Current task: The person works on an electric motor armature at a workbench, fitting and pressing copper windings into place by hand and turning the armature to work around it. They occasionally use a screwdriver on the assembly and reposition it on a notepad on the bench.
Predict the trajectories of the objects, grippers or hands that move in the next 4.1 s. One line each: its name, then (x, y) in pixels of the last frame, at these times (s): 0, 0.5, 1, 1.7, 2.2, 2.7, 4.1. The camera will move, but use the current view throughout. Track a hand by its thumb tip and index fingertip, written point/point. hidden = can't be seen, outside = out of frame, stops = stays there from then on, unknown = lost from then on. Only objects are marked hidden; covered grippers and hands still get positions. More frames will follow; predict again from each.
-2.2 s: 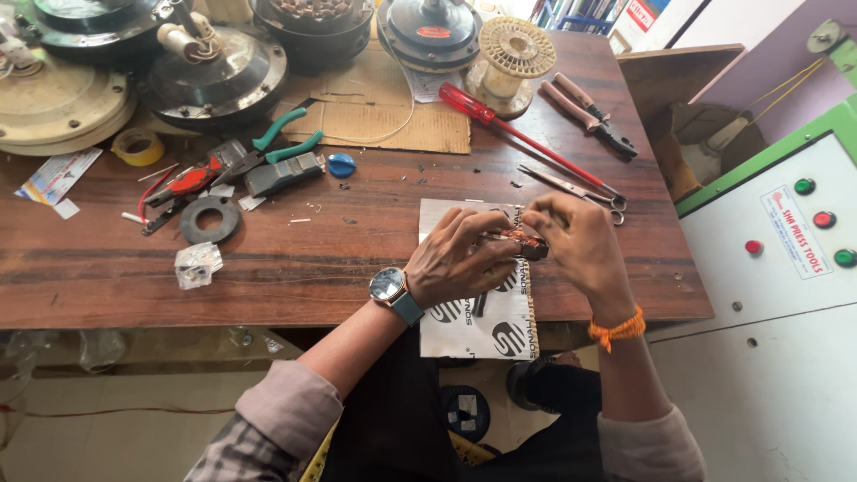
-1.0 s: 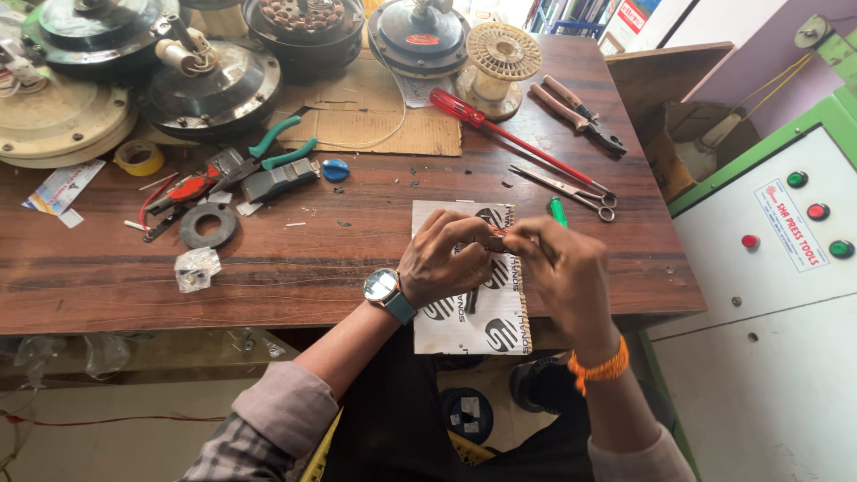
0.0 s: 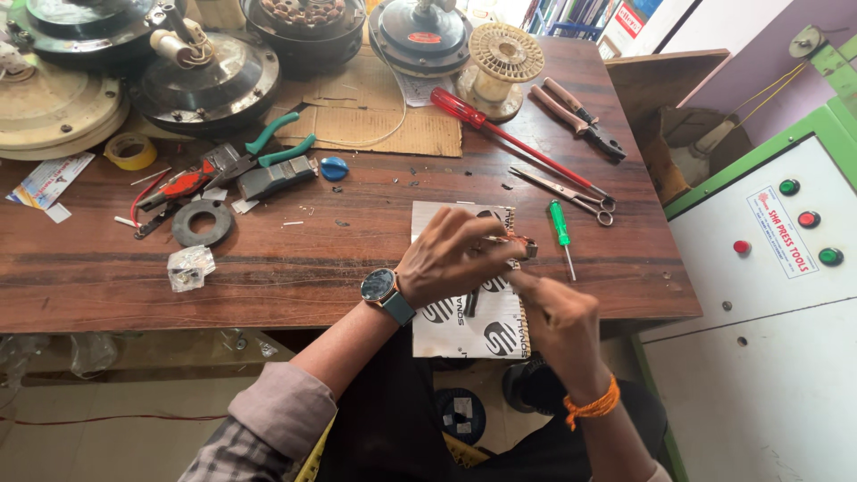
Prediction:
left hand: (504, 271)/(521, 256) (496, 273)/(510, 274) (496, 262)/(489, 252) (512, 263)/(523, 239) (502, 269)/(496, 264) (498, 260)/(483, 256) (502, 257)/(484, 255)
right hand: (515, 286)/(508, 267) (495, 310)/(493, 295) (507, 223)/(508, 214) (536, 274)/(531, 260) (512, 299)/(514, 287) (503, 213)/(507, 211) (504, 209)/(507, 204)

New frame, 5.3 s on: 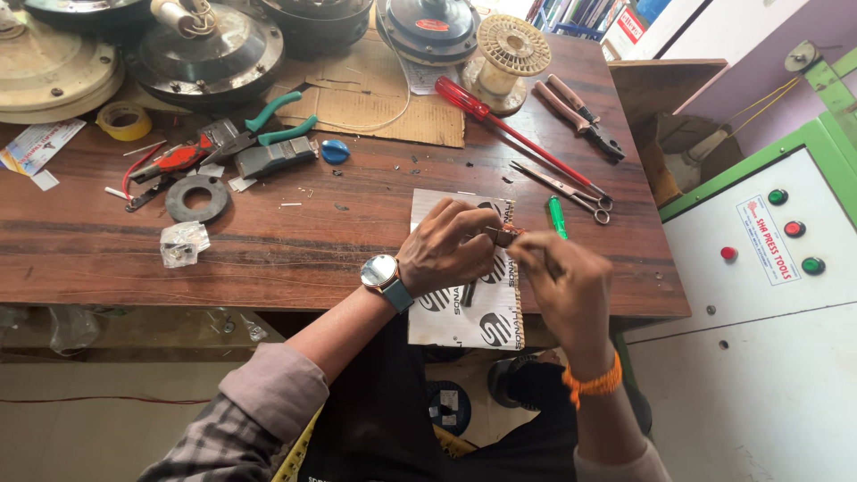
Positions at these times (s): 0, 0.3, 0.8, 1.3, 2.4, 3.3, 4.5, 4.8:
left hand: (498, 254)/(478, 250) (496, 252)/(481, 245) (514, 257)/(521, 230) (497, 265)/(513, 263) (514, 258)/(526, 234) (494, 254)/(472, 252) (510, 255)/(520, 230) (500, 261)/(494, 258)
right hand: (512, 249)/(518, 239) (502, 208)/(503, 204) (546, 250)/(543, 238) (486, 296)/(486, 290) (547, 261)/(539, 242) (510, 245)/(512, 237) (519, 275)/(518, 258) (502, 294)/(505, 279)

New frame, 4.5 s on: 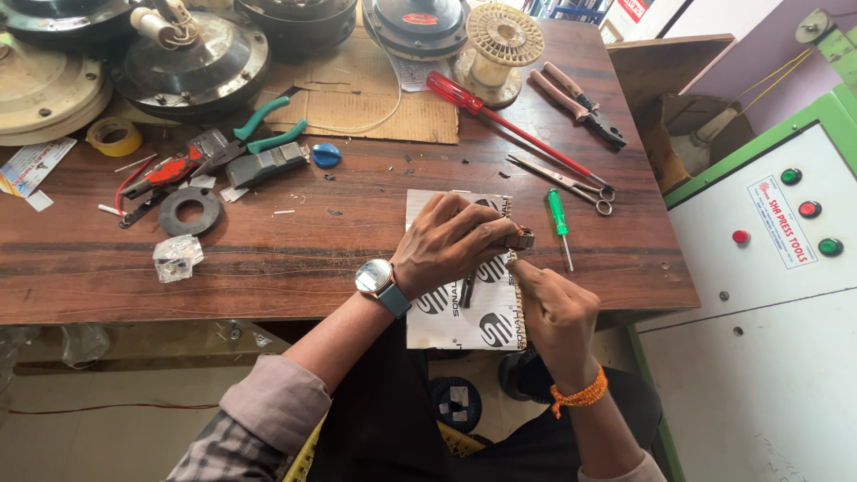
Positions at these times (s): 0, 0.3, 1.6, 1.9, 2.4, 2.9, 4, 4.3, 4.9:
left hand: (508, 253)/(516, 227) (498, 260)/(491, 257) (507, 259)/(512, 232) (506, 252)/(515, 226) (500, 252)/(518, 229) (496, 257)/(488, 253) (499, 253)/(510, 210) (495, 254)/(514, 215) (497, 259)/(503, 229)
right hand: (519, 273)/(516, 256) (501, 294)/(504, 278) (542, 211)/(544, 206) (538, 252)/(534, 239) (508, 271)/(502, 254) (523, 290)/(521, 282) (498, 191)/(496, 188) (515, 200)/(513, 193) (518, 264)/(518, 254)

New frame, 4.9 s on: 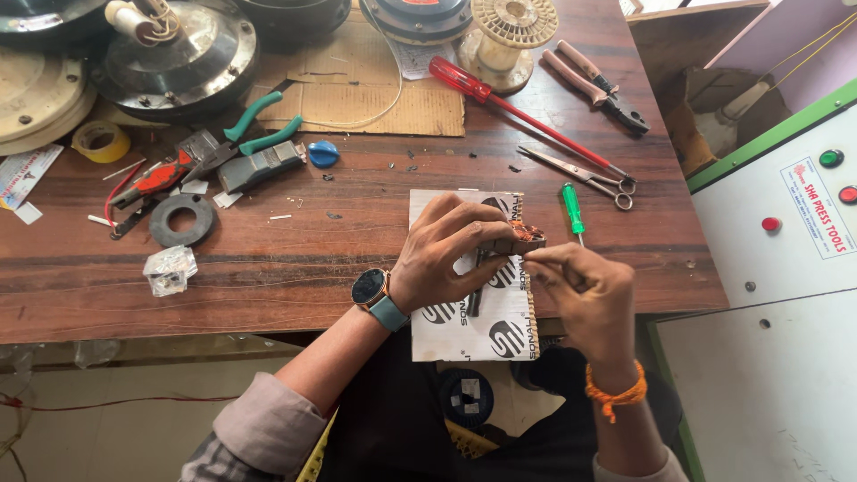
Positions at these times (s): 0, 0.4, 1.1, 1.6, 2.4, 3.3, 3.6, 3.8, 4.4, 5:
left hand: (507, 261)/(514, 231) (512, 285)/(534, 283) (505, 250)/(483, 250) (516, 266)/(517, 243) (505, 265)/(516, 263) (506, 255)/(490, 249) (518, 271)/(524, 233) (526, 260)/(531, 226) (509, 266)/(526, 267) (502, 251)/(491, 244)
right hand: (530, 265)/(530, 254) (517, 300)/(518, 293) (509, 203)/(510, 202) (525, 189)/(528, 190) (516, 288)/(520, 280) (504, 210)/(509, 205) (529, 206)/(530, 206) (549, 238)/(552, 234) (514, 293)/(521, 290) (504, 210)/(504, 206)

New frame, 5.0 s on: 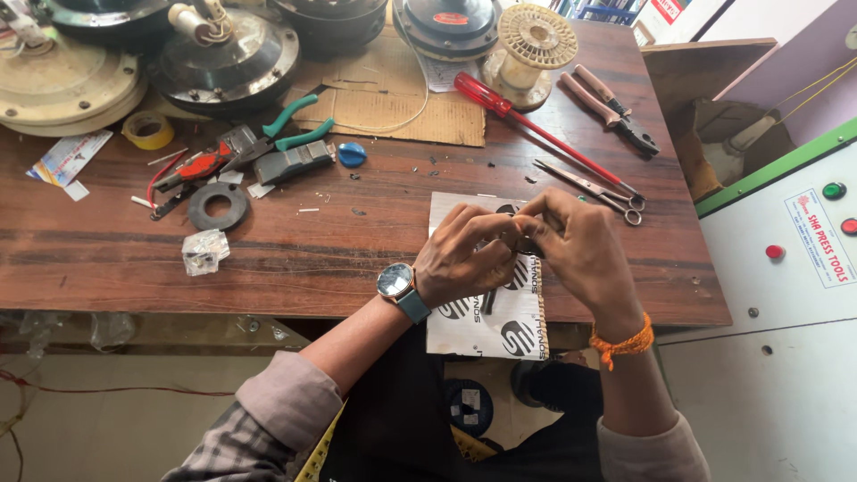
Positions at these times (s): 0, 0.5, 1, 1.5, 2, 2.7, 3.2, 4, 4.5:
left hand: (515, 256)/(505, 249) (518, 265)/(506, 260) (516, 269)/(509, 263) (523, 272)/(533, 238) (527, 264)/(541, 242) (515, 258)/(505, 252) (538, 265)/(547, 240) (514, 263)/(497, 259) (530, 272)/(535, 246)
right hand: (520, 217)/(519, 214) (542, 218)/(548, 221) (547, 204)/(557, 209) (560, 204)/(568, 205) (525, 290)/(526, 284) (524, 215)/(530, 213) (567, 261)/(570, 253) (538, 266)/(544, 259) (544, 212)/(550, 212)

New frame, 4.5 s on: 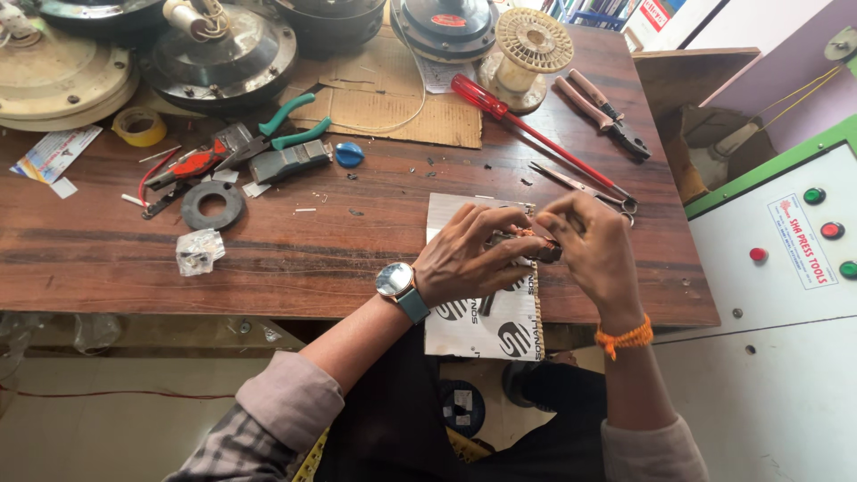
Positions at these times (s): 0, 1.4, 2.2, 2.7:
left hand: (525, 273)/(530, 248) (515, 262)/(497, 263) (531, 269)/(545, 240) (523, 262)/(544, 240)
right hand: (539, 214)/(545, 214) (525, 306)/(527, 295) (565, 245)/(565, 237) (512, 292)/(509, 279)

